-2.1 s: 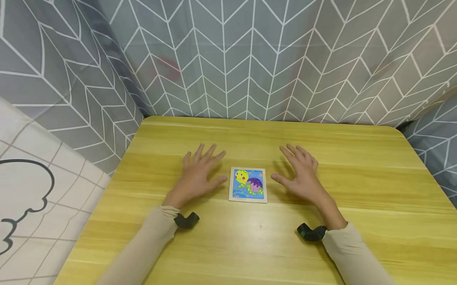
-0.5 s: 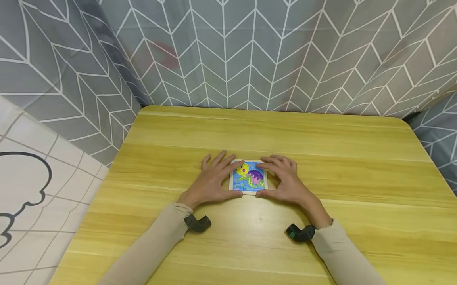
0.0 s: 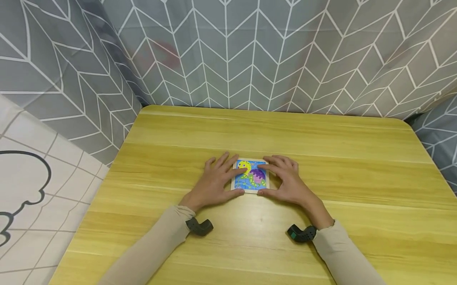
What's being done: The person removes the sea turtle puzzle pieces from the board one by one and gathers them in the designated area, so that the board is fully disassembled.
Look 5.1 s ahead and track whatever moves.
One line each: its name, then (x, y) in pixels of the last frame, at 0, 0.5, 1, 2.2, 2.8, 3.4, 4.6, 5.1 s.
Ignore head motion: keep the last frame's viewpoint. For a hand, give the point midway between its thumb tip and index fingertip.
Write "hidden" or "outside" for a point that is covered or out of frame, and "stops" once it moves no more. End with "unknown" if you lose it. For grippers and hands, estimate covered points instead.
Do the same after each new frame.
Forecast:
right hand: (256, 180) (257, 177) (252, 165) (245, 165) (243, 165) (243, 166) (245, 164) (244, 163)

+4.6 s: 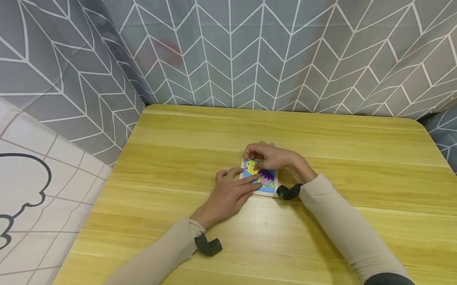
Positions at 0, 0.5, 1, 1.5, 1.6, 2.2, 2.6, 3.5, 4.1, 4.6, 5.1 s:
yellow and blue corner puzzle piece: (250, 165) (250, 163) (251, 163) (252, 163) (253, 163) (250, 163) (250, 163) (256, 150) (252, 139) stops
right hand: (249, 165) (248, 164) (249, 163) (249, 162) (249, 162) (247, 161) (249, 160) (257, 148) (252, 139) stops

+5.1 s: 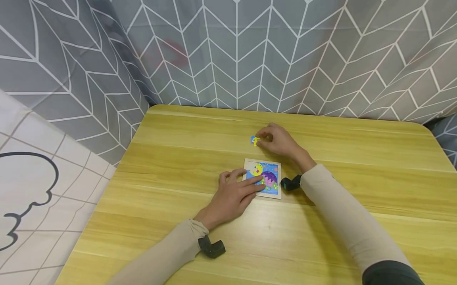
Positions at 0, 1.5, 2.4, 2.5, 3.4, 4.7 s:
yellow and blue corner puzzle piece: (255, 141) (281, 135) (289, 135) stops
right hand: (256, 140) (282, 133) (294, 131) (294, 131) (263, 162) (263, 166)

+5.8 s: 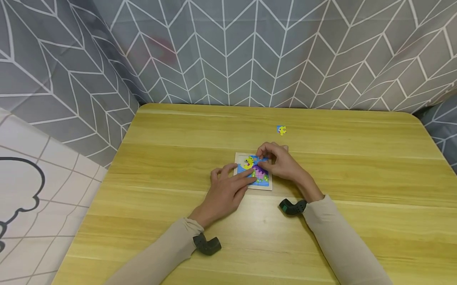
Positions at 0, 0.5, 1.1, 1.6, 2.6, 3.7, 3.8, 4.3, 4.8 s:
yellow and blue edge puzzle piece: (254, 160) (253, 161) (253, 160) (253, 159) (258, 156) (294, 138) (296, 137) (298, 134) (298, 131)
right hand: (256, 161) (254, 161) (254, 159) (254, 157) (260, 155) (296, 138) (298, 138) (301, 135) (301, 130)

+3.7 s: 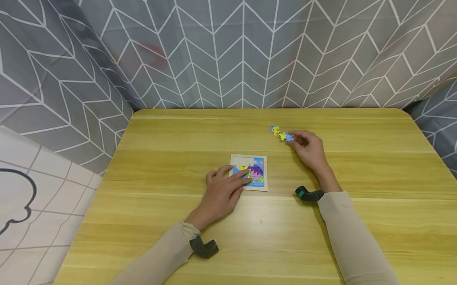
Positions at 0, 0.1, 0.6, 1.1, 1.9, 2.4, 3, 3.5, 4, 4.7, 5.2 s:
right hand: (288, 137) (291, 137) (294, 134) (293, 129) (293, 127) (293, 127) (291, 128) (292, 127) (297, 128) (291, 138) (267, 151)

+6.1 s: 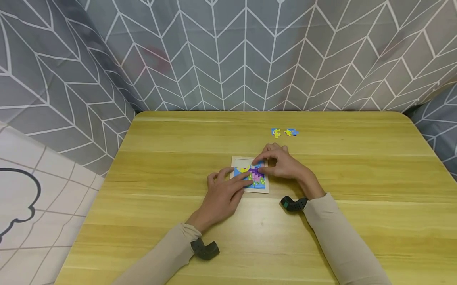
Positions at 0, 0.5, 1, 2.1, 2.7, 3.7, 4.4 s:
blue and purple corner puzzle piece: (259, 165) (260, 165) (260, 164) (260, 164) (260, 163) (262, 163) (272, 154)
right hand: (254, 170) (254, 170) (255, 170) (255, 167) (255, 168) (257, 165) (267, 157)

